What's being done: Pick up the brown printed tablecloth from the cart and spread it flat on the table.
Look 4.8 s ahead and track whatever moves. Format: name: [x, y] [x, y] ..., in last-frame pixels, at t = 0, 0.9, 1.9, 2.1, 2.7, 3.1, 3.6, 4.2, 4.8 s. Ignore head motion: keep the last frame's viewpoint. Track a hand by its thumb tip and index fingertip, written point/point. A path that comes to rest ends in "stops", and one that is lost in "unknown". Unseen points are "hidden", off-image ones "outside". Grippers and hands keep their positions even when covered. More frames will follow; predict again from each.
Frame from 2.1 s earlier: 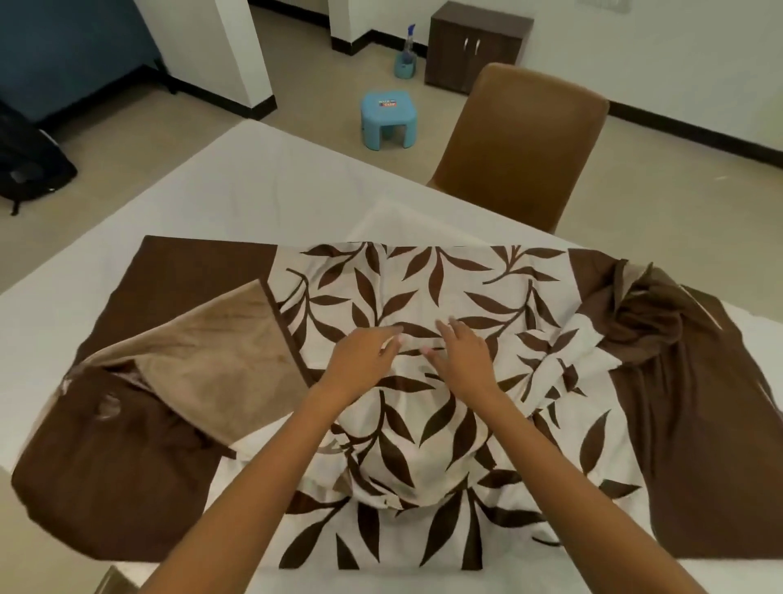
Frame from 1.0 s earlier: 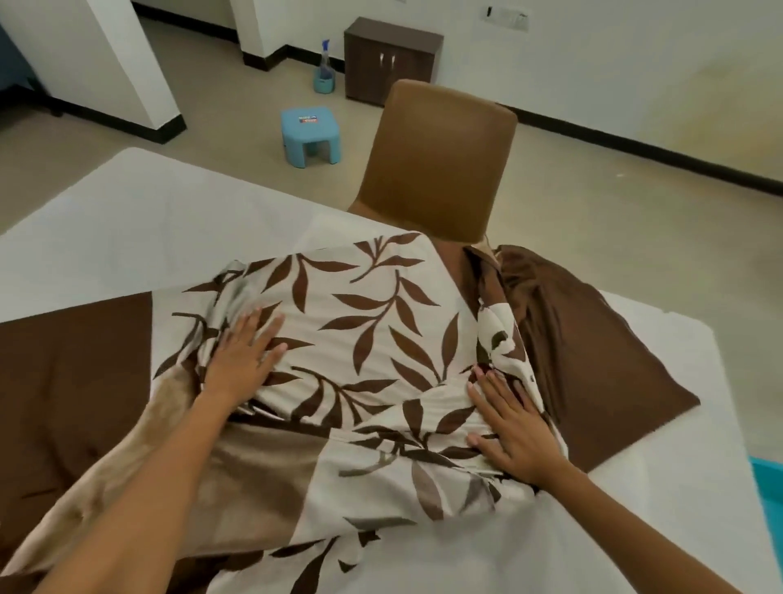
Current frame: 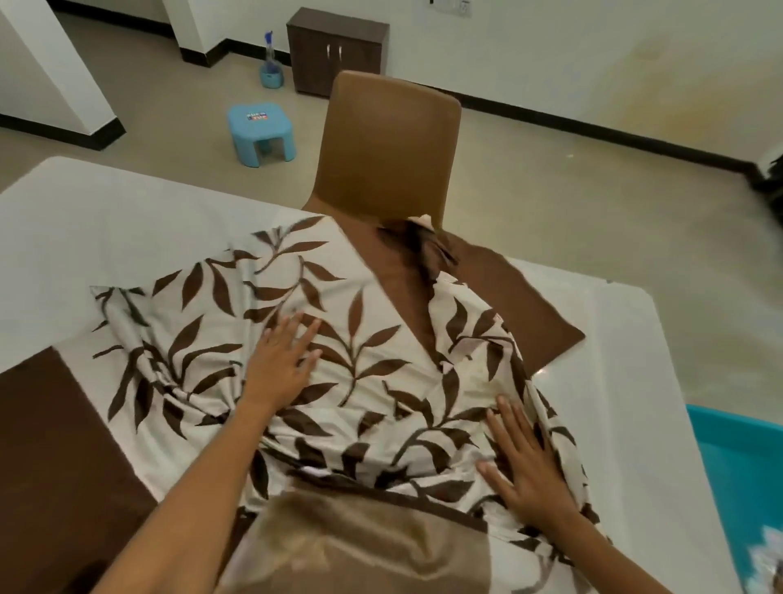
brown and white leaf-print tablecloth: [318, 410] [277, 408] [278, 501] [273, 541] [291, 529] [308, 503] [334, 418] [333, 384] [330, 410]
left hand: [316, 350]/[314, 320] [211, 340]/[171, 327] outside outside [369, 553]/[339, 478] [361, 411]/[328, 365] [323, 300]/[306, 280] [354, 290]/[326, 267] [437, 466]/[414, 419]
right hand: [480, 457]/[490, 408] [398, 414]/[409, 374] outside outside outside/[496, 532] [449, 421]/[456, 380] [471, 398]/[504, 364] [448, 307]/[483, 290] [455, 472]/[467, 431]

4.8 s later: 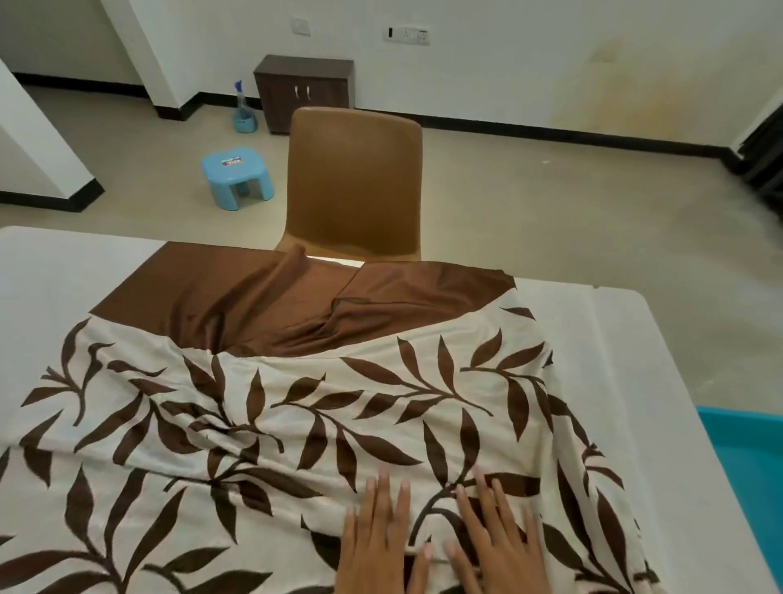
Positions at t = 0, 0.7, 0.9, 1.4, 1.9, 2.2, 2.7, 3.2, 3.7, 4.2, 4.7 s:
brown and white leaf-print tablecloth: [300, 472] [297, 566] outside outside outside outside outside outside outside [212, 547] [170, 507]
left hand: [425, 526]/[397, 469] outside/[424, 576] outside/[445, 589] outside outside outside/[529, 569] outside outside outside/[304, 543] [217, 555]/[172, 504] [155, 507]/[105, 472]
right hand: [447, 529]/[458, 476] outside outside outside outside outside outside/[601, 553] outside [553, 586]/[549, 540] [411, 557]/[429, 512] [359, 524]/[370, 498]

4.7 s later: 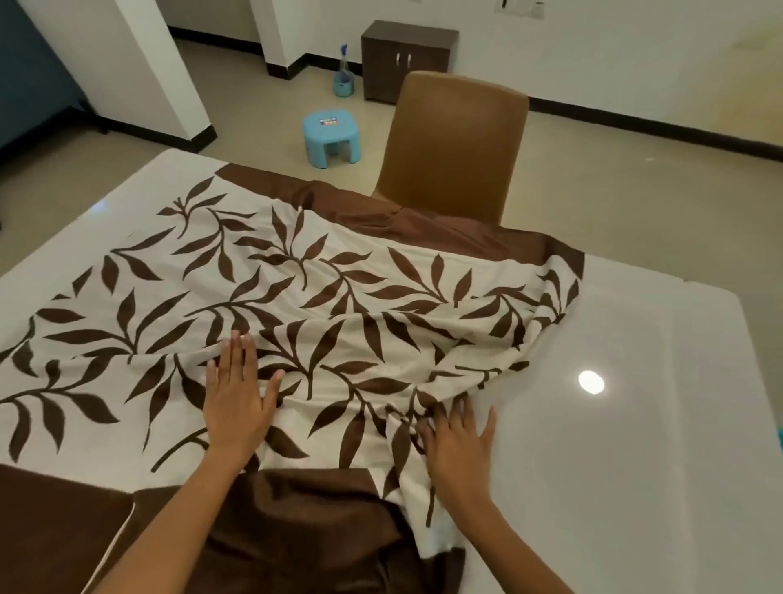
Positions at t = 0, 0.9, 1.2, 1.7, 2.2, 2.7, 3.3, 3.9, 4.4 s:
brown and white leaf-print tablecloth: [288, 374] [339, 401] [352, 400] [404, 411] [400, 382] [398, 382] [414, 383] [416, 383] [409, 446]
left hand: [279, 369]/[245, 338] [533, 523]/[538, 477] [554, 562]/[562, 513] [601, 569]/[591, 506] [498, 363]/[475, 346] [485, 366]/[473, 347] [492, 351]/[497, 328] [513, 377]/[478, 340] outside
right hand: [426, 426]/[435, 413] [562, 381]/[596, 353] [604, 358]/[596, 347] [616, 395]/[631, 372] [583, 391]/[588, 364] [516, 354]/[503, 350] [555, 345]/[555, 333] [618, 404]/[654, 384] [600, 588]/[603, 526]

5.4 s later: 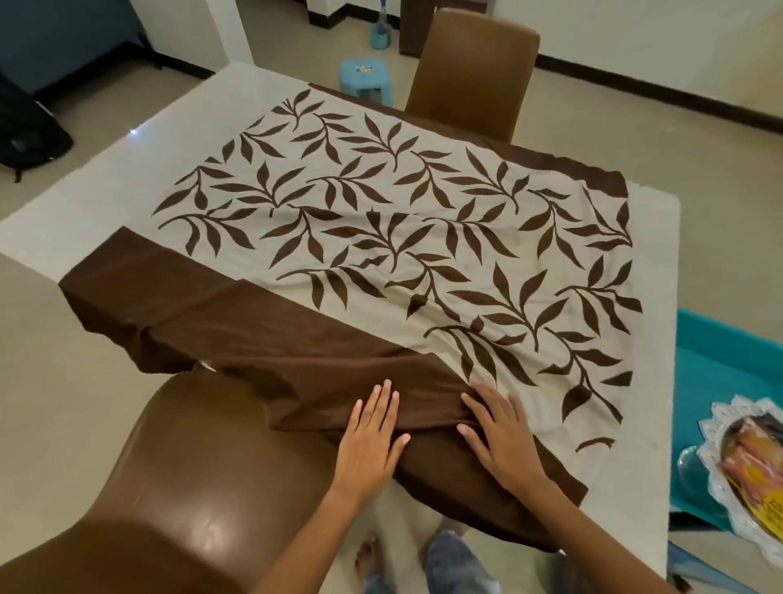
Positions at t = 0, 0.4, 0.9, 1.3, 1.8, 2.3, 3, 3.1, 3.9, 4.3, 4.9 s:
brown and white leaf-print tablecloth: [385, 276] [365, 272] [382, 254] [380, 245] [373, 234] [385, 213] [416, 214] [417, 212] [415, 211] [410, 210] [401, 219]
left hand: [403, 428]/[390, 398] [307, 386]/[291, 361] [295, 360]/[275, 349] [271, 338]/[264, 339] [266, 319]/[264, 324] [179, 260]/[178, 265] [352, 301]/[354, 281] [341, 304]/[340, 283] [307, 299]/[286, 282] [354, 282]/[346, 253] [324, 221]/[313, 206]
right hand: [460, 421]/[464, 395] [326, 379]/[324, 357] [379, 316]/[372, 315] [331, 310]/[328, 300] [291, 309]/[290, 308] [425, 233]/[424, 235] [458, 331]/[458, 305] [514, 347]/[508, 305] [487, 297]/[502, 295] [415, 282]/[415, 268] [416, 266]/[438, 252]

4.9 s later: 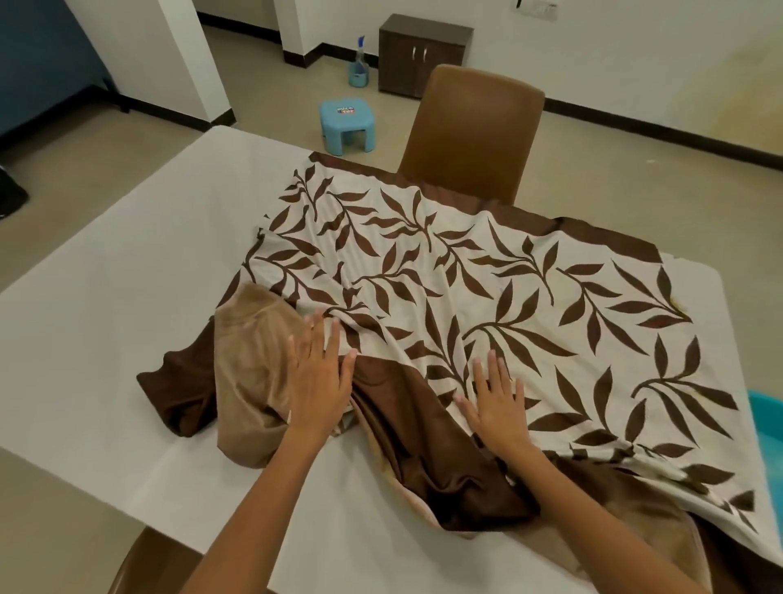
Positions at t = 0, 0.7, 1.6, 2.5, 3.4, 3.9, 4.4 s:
brown and white leaf-print tablecloth: [440, 331] [431, 340] [421, 355] [384, 350] [386, 344] [380, 334] [409, 347]
left hand: [352, 348]/[333, 322] [209, 379]/[170, 339] [407, 319]/[403, 305] [391, 281]/[362, 262] [534, 295]/[514, 271] [528, 274]/[506, 257] [569, 323]/[560, 300]
right hand: [461, 385]/[479, 358] [517, 409]/[536, 374] [498, 335]/[513, 315] [554, 316]/[568, 297] [653, 299]/[654, 290] [555, 296]/[568, 282] [595, 305]/[607, 302]

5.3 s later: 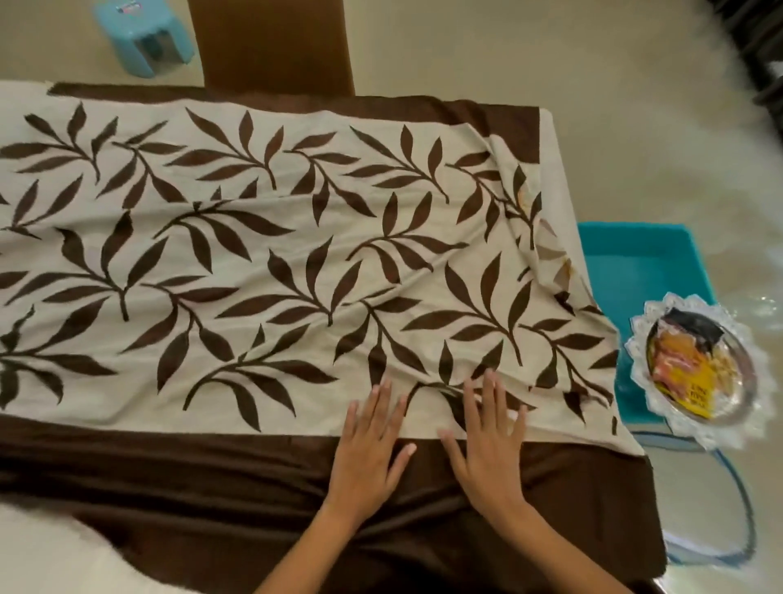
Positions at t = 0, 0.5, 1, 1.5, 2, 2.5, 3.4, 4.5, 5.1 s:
brown and white leaf-print tablecloth: [300, 312] [326, 311] [344, 328] [185, 312] [185, 312] [185, 312] [185, 312] [158, 283] [140, 287]
left hand: [410, 442]/[398, 394] [425, 513]/[412, 465] outside unknown
right hand: [443, 423]/[470, 380] [487, 530]/[502, 476] outside outside outside outside outside outside outside

